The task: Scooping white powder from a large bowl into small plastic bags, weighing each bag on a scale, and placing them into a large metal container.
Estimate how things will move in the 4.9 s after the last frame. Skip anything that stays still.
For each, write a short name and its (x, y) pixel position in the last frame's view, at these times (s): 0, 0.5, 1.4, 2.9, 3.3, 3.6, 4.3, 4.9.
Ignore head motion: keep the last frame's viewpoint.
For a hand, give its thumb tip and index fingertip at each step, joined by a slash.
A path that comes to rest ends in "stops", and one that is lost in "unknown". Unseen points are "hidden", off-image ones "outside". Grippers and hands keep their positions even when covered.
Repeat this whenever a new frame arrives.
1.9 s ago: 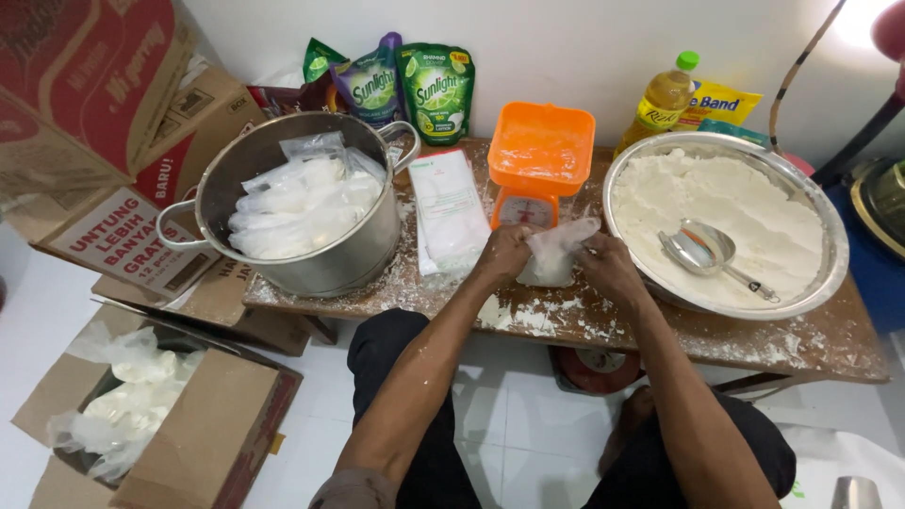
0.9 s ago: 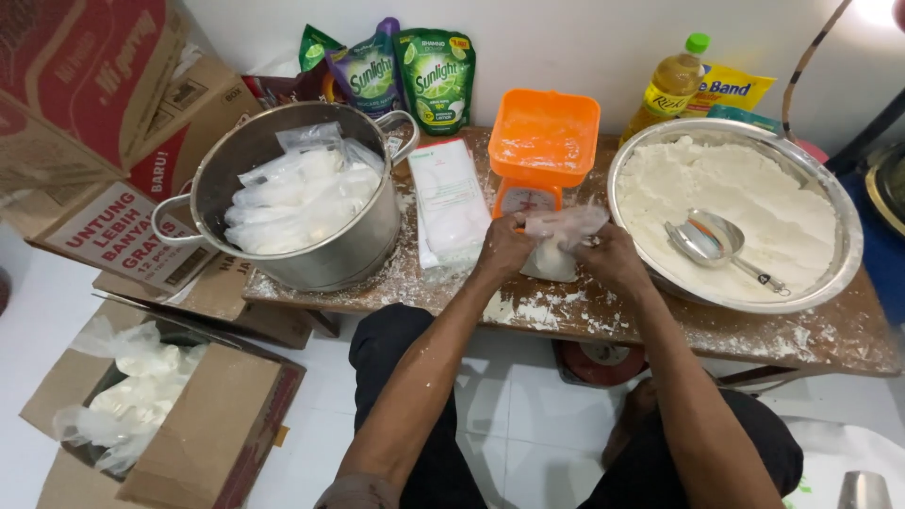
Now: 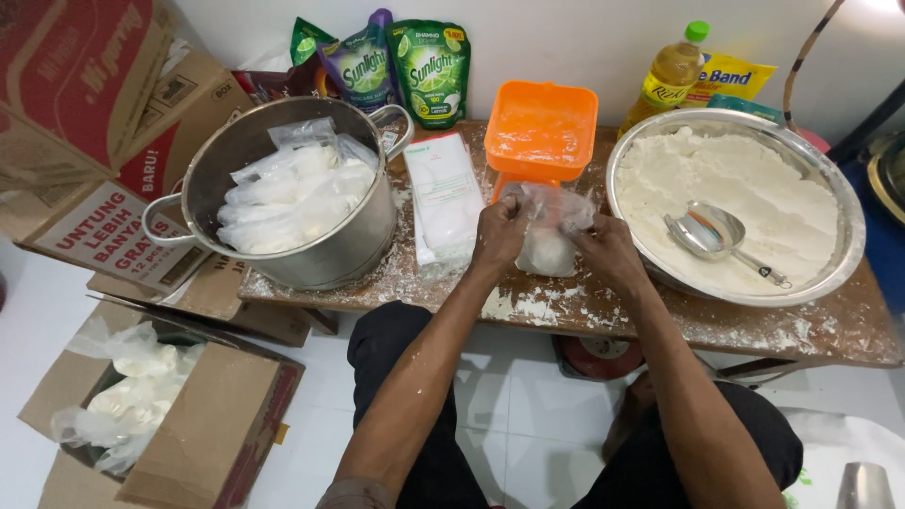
left hand: (534, 201)/(536, 213) (531, 192)/(522, 178) (555, 209)/(544, 191) (545, 198)/(551, 195) (537, 196)/(549, 190) (534, 190)/(542, 190) (556, 213)/(537, 226) (545, 204)/(534, 223)
right hand: (560, 229)/(555, 228) (589, 207)/(593, 186) (598, 217)/(587, 205) (592, 223)/(588, 216) (589, 224)/(578, 225) (579, 231)/(580, 227) (589, 226)/(591, 224) (589, 230)/(588, 223)

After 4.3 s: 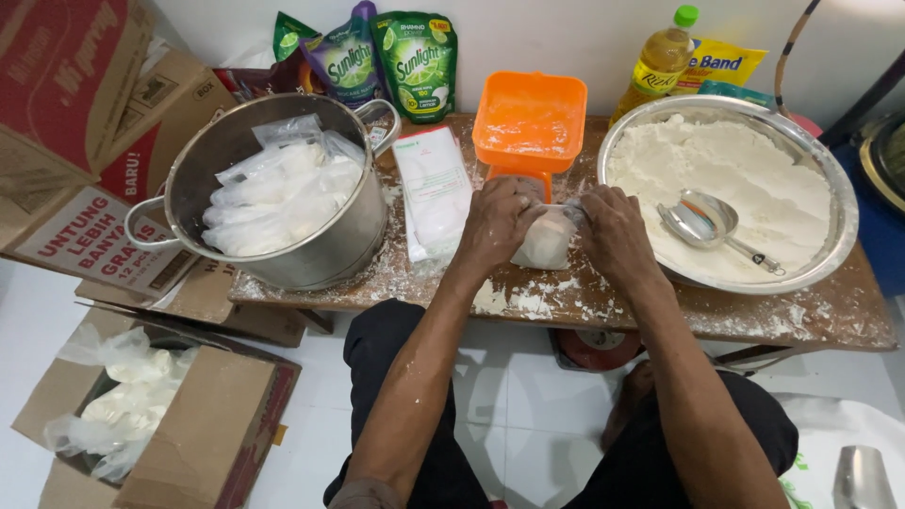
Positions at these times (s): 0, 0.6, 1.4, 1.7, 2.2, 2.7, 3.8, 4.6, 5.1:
right hand: (579, 218)/(581, 215) (579, 221)/(578, 214) (553, 237)/(591, 168) (557, 232)/(591, 163) (571, 228)/(569, 225) (572, 216)/(565, 214) (576, 225)/(574, 213) (547, 239)/(565, 195) (550, 240)/(560, 203)

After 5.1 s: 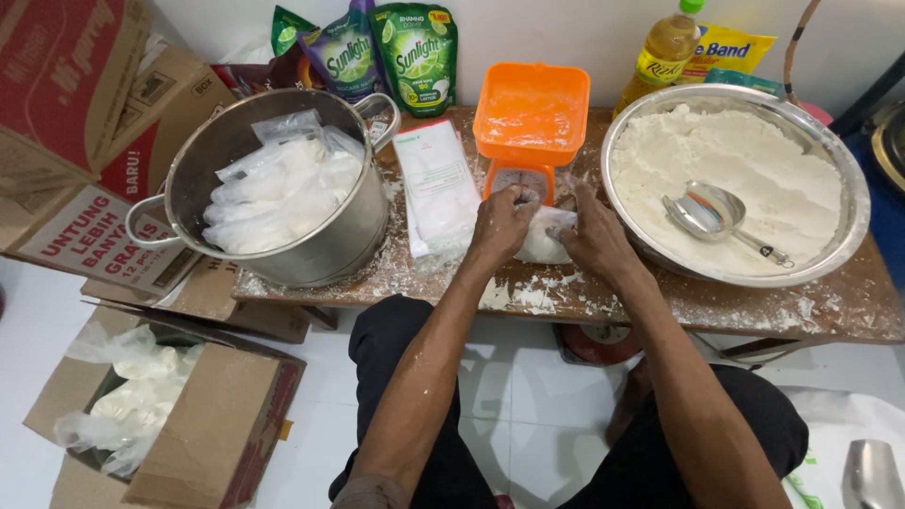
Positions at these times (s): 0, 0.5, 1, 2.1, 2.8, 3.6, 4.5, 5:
left hand: (537, 201)/(536, 198) (544, 206)/(536, 202) (542, 209)/(532, 207) (534, 213)/(522, 224) (546, 222)/(537, 208) (539, 207)/(524, 217) (547, 205)/(535, 222) (534, 202)/(521, 217)
right hand: (550, 234)/(561, 196) (566, 220)/(563, 210) (573, 218)/(571, 210) (563, 220)/(567, 223) (571, 223)/(579, 226) (583, 215)/(582, 217) (567, 215)/(567, 219) (583, 212)/(579, 215)

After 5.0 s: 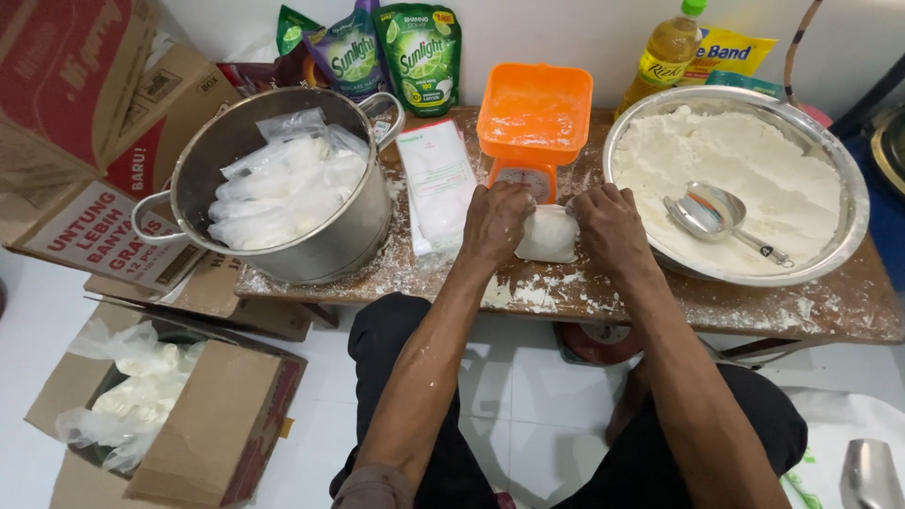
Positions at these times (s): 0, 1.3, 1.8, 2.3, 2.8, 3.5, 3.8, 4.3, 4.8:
small plastic bag of white powder: (547, 235) (545, 231) (537, 222) (435, 167) (322, 106) (315, 131) stops
left hand: (536, 203)/(523, 218) (533, 204)/(519, 217) (508, 199)/(495, 212) (362, 135)/(348, 137) (218, 47)/(215, 54) (230, 78)/(228, 83) (238, 84)/(239, 84) (251, 83)/(246, 68) (244, 86)/(234, 58)
right hand: (585, 213)/(581, 215) (582, 212)/(584, 217) (573, 202)/(573, 200) (443, 120)/(448, 118) (316, 48)/(317, 52) (289, 72)/(297, 83) (298, 82)/(304, 90) (301, 101)/(305, 82) (303, 105)/(301, 70)

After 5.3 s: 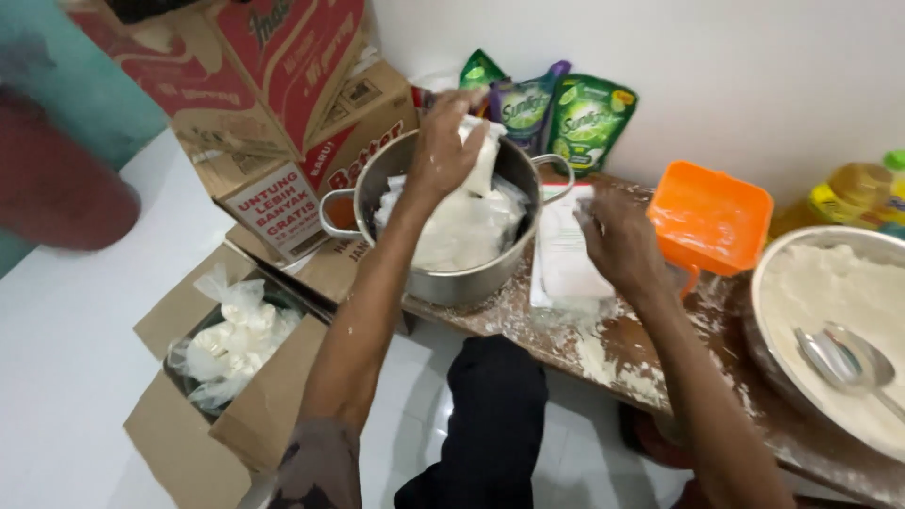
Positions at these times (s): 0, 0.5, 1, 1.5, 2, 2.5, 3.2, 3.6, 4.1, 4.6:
empty clear plastic bag: hidden hidden hidden hidden (662, 300) (679, 309) (742, 329) (708, 315) (718, 327) (753, 326)
left hand: (486, 120)/(486, 88) (616, 249)/(616, 233) (592, 270)/(587, 275) (615, 275)/(606, 276) (664, 336)/(671, 289) (688, 290)/(684, 293) (725, 289)/(741, 282) (683, 283)/(704, 270) (674, 288)/(680, 277) (723, 304)/(665, 256)
right hand: (579, 211)/(593, 221) (612, 317)/(616, 307) (598, 314)/(601, 306) (593, 299)/(595, 297) (642, 322)/(655, 312) (740, 308)/(744, 293) (823, 367)/(741, 357) (799, 363)/(746, 349) (799, 355)/(793, 365) (823, 349)/(823, 354)

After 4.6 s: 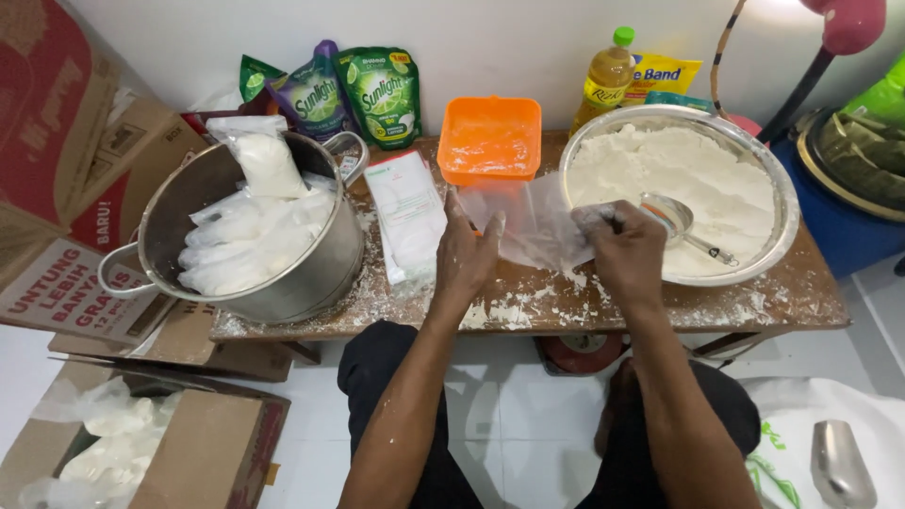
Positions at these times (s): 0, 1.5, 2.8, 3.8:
left hand: (498, 214)/(449, 190) (528, 212)/(525, 217) (517, 221)/(511, 198) (520, 211)/(510, 242)
right hand: (583, 220)/(584, 224) (556, 232)/(550, 231) (557, 232)/(560, 230) (572, 241)/(582, 229)

